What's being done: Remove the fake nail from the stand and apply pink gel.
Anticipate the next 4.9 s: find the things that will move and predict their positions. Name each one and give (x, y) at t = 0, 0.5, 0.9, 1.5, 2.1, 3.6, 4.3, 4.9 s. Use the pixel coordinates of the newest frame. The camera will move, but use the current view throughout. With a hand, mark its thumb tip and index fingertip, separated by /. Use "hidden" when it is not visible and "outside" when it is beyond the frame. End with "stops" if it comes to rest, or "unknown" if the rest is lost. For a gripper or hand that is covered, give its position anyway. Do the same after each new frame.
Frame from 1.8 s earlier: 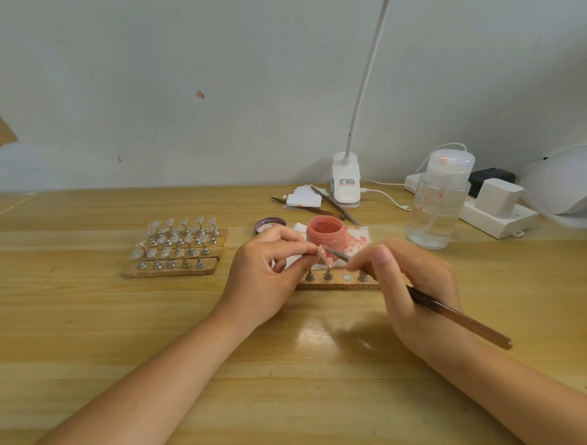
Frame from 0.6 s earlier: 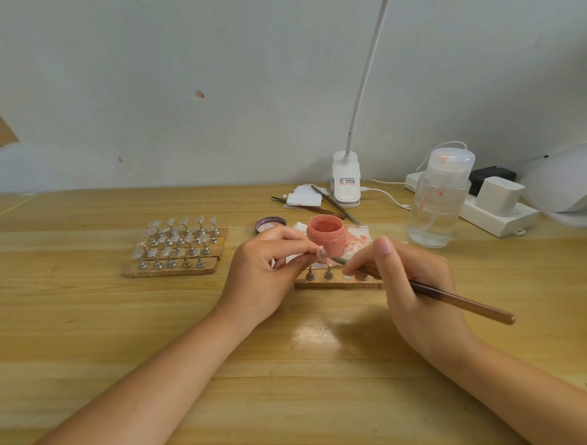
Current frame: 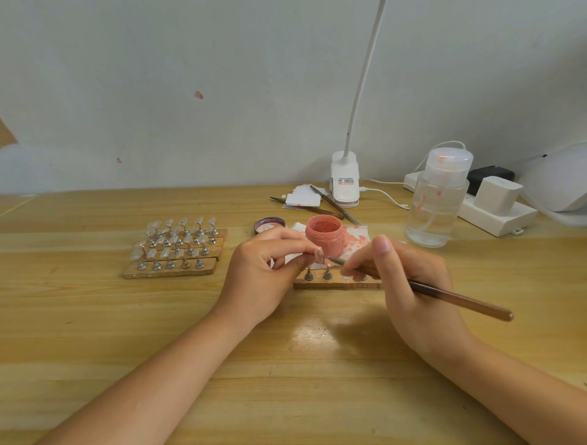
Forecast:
left hand: (317, 254)/(326, 244) (319, 252)/(325, 241) (316, 255)/(328, 238) (314, 254)/(323, 246) (316, 251)/(313, 249) stops
right hand: (378, 236)/(347, 272) (381, 235)/(347, 267) (379, 237)/(345, 276) (378, 237)/(348, 278) (386, 236)/(350, 261) (373, 237)/(342, 266) (370, 241)/(341, 273) (368, 245)/(342, 282)

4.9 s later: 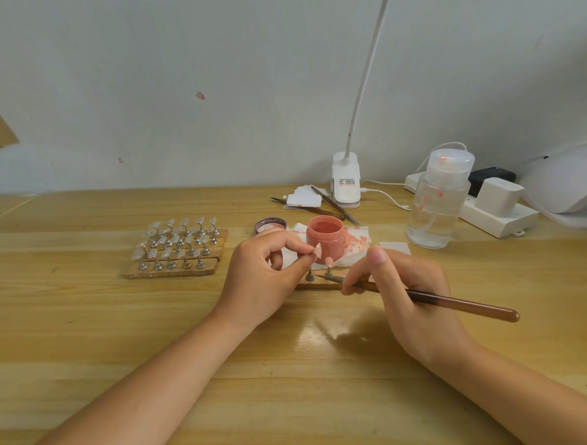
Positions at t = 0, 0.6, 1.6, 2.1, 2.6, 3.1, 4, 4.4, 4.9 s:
brown nail brush: (418, 296) (399, 276) (390, 278) (391, 275) (389, 277) (403, 277) (386, 292) (405, 272) (372, 183)
fake nail on metal peg: (316, 251) (319, 249) (337, 255) (347, 270) stops
fake nail on metal peg: (366, 270) (366, 270) (366, 270) (366, 270) (366, 270) (367, 269) (344, 264) (324, 248) (307, 232)
left hand: (314, 253)/(316, 251) (323, 253)/(331, 240) (340, 267)/(342, 241) (337, 285)/(322, 256) (332, 285)/(326, 258) (330, 286)/(324, 256) (346, 273)/(335, 262) (330, 258)/(335, 258) (304, 248)/(315, 240)
right hand: (369, 246)/(343, 283) (334, 252)/(345, 241) (326, 263)/(347, 247) (340, 269)/(347, 258) (342, 273)/(349, 260) (355, 270)/(359, 257) (326, 271)/(341, 252) (347, 236)/(341, 229) (330, 177)/(345, 198)

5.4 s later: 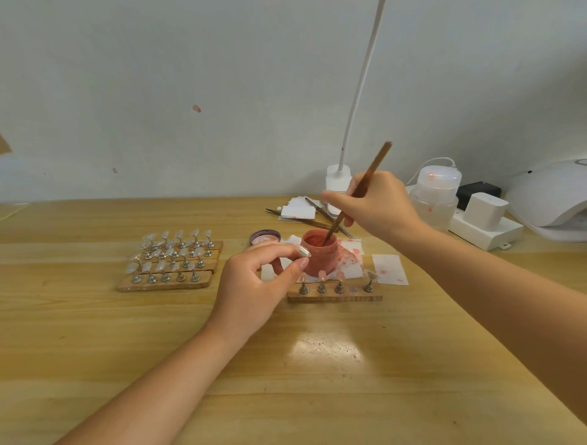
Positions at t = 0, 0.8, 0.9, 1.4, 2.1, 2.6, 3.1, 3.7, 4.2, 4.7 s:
brown nail brush: (358, 193) (408, 239) (411, 274) (406, 308) (412, 307) (420, 305) (419, 300) (414, 299) stops
fake nail on metal peg: (303, 252) (305, 258) (306, 259) (312, 264) stops
left hand: (304, 262)/(312, 257) (302, 267)/(312, 258) (303, 268)/(312, 256) (308, 269)/(318, 257) (311, 269)/(321, 258) (319, 265)/(323, 247) (317, 272)/(323, 257) (317, 270)/(327, 260) (317, 267)/(326, 265) (309, 269)/(319, 257)
right hand: (321, 188)/(343, 210) (376, 211)/(357, 217) (364, 241)/(348, 242) (359, 259)/(337, 286) (361, 257)/(338, 284) (365, 255)/(341, 286) (358, 257)/(342, 288) (367, 251)/(344, 279) (364, 254)/(340, 286) (365, 257)/(344, 291)

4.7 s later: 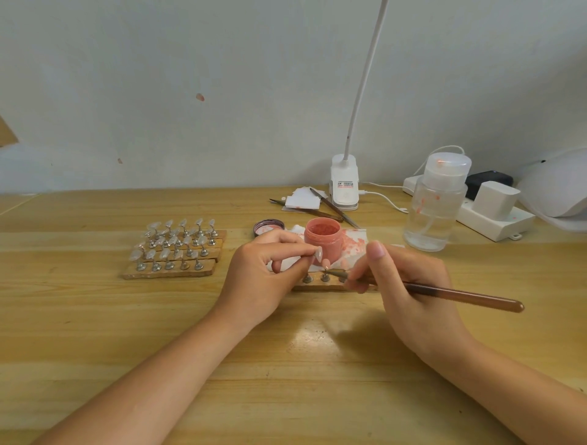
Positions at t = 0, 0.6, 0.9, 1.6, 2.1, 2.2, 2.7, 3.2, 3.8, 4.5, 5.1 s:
brown nail brush: (421, 289) (413, 287) (411, 288) (415, 291) (412, 296) (412, 297) (413, 298) (412, 294) (430, 280) (364, 186) (375, 181)
fake nail on metal peg: (317, 254) (319, 255) (320, 255) (319, 255) (320, 256) (320, 257) (319, 257) (317, 257) (311, 256) (307, 245) (309, 245)
left hand: (313, 257)/(324, 244) (315, 260)/(324, 240) (317, 260)/(328, 242) (317, 259)/(326, 243) (316, 261)/(325, 247) (317, 261)/(325, 244) (315, 262)/(325, 246) (318, 258)/(323, 247) (317, 258)/(313, 257) (313, 250)/(316, 245) (314, 250)/(317, 245)
right hand: (371, 242)/(349, 278) (369, 239)/(344, 267) (368, 239)/(342, 270) (367, 242)/(343, 272) (359, 244)/(339, 273) (357, 248)/(338, 278) (361, 246)/(340, 277) (363, 245)/(344, 275) (379, 234)/(357, 254) (319, 177)/(349, 204) (336, 170)/(362, 198)

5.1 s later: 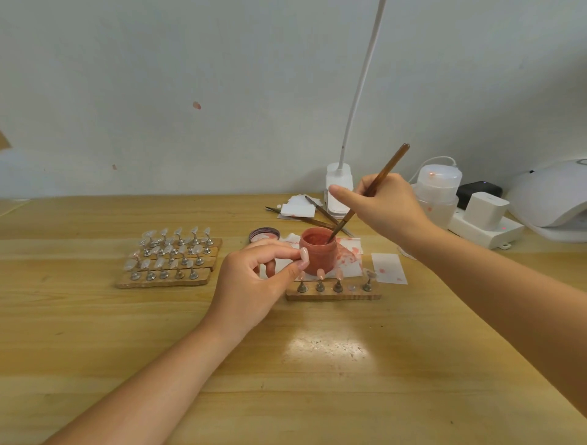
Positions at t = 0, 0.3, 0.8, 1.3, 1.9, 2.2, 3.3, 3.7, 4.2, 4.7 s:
brown nail brush: (369, 193) (380, 190) (415, 227) (401, 301) (402, 307) (405, 306) (409, 305) (394, 302) (395, 303) (403, 301)
fake nail on metal peg: (304, 256) (304, 257) (306, 259) (308, 262) stops
left hand: (308, 261)/(312, 257) (307, 262)/(311, 257) (312, 263)/(314, 257) (313, 266)/(317, 258) (310, 266)/(314, 249) (310, 266)/(314, 251) (304, 268)/(314, 256) (305, 269)/(314, 253) (305, 269)/(314, 255) (305, 270)/(305, 268)
right hand: (330, 181)/(356, 209) (343, 176)/(366, 205) (383, 193)/(372, 226) (360, 254)/(329, 272) (359, 255)/(329, 285) (363, 254)/(333, 285) (361, 254)/(333, 283) (353, 256)/(326, 276) (359, 252)/(326, 274) (364, 252)/(332, 273)

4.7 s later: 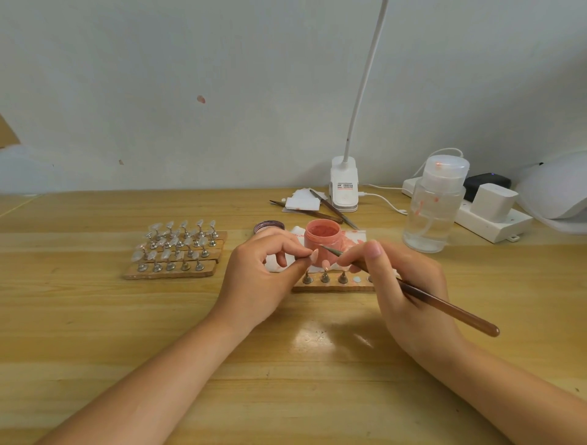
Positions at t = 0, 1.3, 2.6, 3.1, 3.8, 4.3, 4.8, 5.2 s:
brown nail brush: (409, 289) (408, 292) (422, 284) (377, 279) (416, 266) (406, 276) (409, 272) (414, 272)
fake nail on metal peg: (313, 257) (312, 256) (311, 252) (321, 256) (362, 249) (359, 272) stops
fake nail on metal peg: (371, 278) (371, 278) (371, 278) (371, 278) (371, 278) (371, 278) (371, 278) (383, 265)
left hand: (310, 261)/(310, 258) (310, 260)/(310, 258) (311, 256)/(317, 250) (327, 264)/(332, 247) (339, 282)/(327, 247) (327, 288)/(320, 261) stops
right hand: (370, 240)/(338, 262) (365, 246)/(333, 279) (389, 232)/(349, 250) (312, 278)/(328, 249) (353, 253)/(369, 238) (353, 274)/(360, 260) (360, 278)/(366, 260) (367, 265)/(379, 256)

